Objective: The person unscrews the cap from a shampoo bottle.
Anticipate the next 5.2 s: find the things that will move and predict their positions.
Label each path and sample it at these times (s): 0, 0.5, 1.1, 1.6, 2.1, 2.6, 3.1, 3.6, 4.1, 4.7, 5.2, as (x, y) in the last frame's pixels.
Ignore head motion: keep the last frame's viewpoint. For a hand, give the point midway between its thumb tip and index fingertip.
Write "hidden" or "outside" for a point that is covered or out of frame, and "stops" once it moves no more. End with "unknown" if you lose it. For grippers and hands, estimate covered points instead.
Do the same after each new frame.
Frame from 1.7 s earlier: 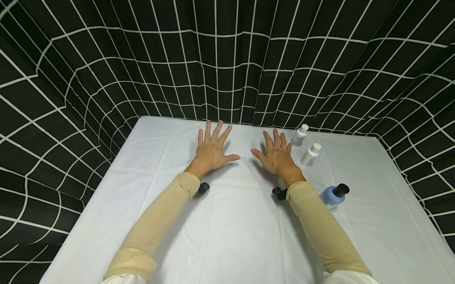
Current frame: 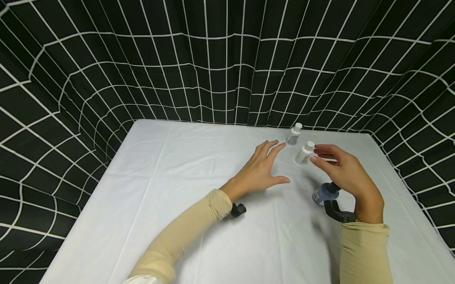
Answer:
blue shampoo bottle: (324, 194) (324, 194) (324, 194) (327, 190) (322, 186) (302, 173) (282, 155) (259, 143) (250, 141) (247, 142) (247, 142)
black bottle cap: (334, 186) (334, 186) (334, 186) (336, 184) (331, 179) (312, 165) (289, 146) (264, 134) (256, 133) stops
left hand: (292, 161) (315, 172) (335, 189) (339, 193) (334, 187) (316, 175) (294, 157) (271, 144) (262, 142) stops
right hand: (318, 151) (330, 161) (334, 176) (332, 185) (329, 179) (311, 163) (288, 144) (266, 132) (260, 130) (254, 131) (253, 132)

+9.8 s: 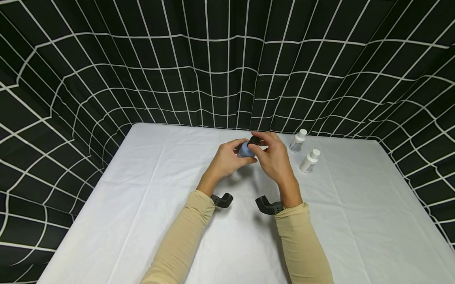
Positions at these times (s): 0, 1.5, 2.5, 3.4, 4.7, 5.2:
black bottle cap: (255, 142) (256, 143) (258, 143) (258, 142) (259, 142) (262, 136)
right hand: (255, 139) (257, 140) (259, 142) (260, 141) (259, 140) (266, 134)

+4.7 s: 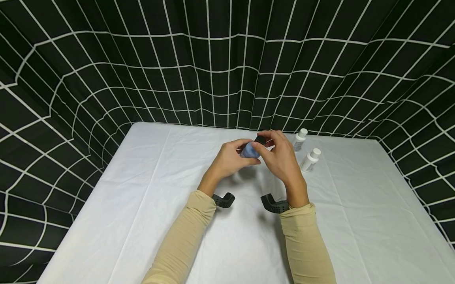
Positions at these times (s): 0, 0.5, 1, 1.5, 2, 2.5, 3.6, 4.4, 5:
blue shampoo bottle: (250, 151) (246, 144) (227, 131) (200, 125) (180, 127) (176, 135) (180, 142) stops
black bottle cap: (260, 141) (264, 136) (249, 138) (224, 136) (204, 142) (199, 149) (200, 153) stops
left hand: (263, 152) (257, 144) (236, 130) (209, 121) (188, 124) (183, 132) (181, 129) (193, 118) (236, 124)
right hand: (260, 139) (267, 134) (252, 137) (226, 135) (207, 142) (202, 149) (204, 151) (260, 141) (311, 131)

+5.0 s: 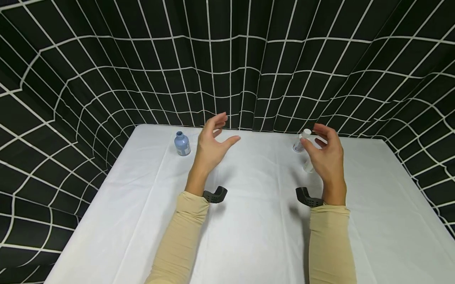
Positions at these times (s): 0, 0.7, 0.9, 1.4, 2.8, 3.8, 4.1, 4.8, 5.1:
small white bottle: (309, 164) (309, 164) (309, 164) (315, 158) (279, 147) (259, 147) (261, 147) (257, 149) (257, 147)
left hand: (237, 125) (304, 147) (313, 152) (323, 159) (289, 150) (271, 150) (272, 152) (269, 153) (268, 152)
right hand: (314, 132) (329, 144) (329, 145) (323, 150) (283, 140) (264, 141) (266, 143) (262, 143) (263, 139)

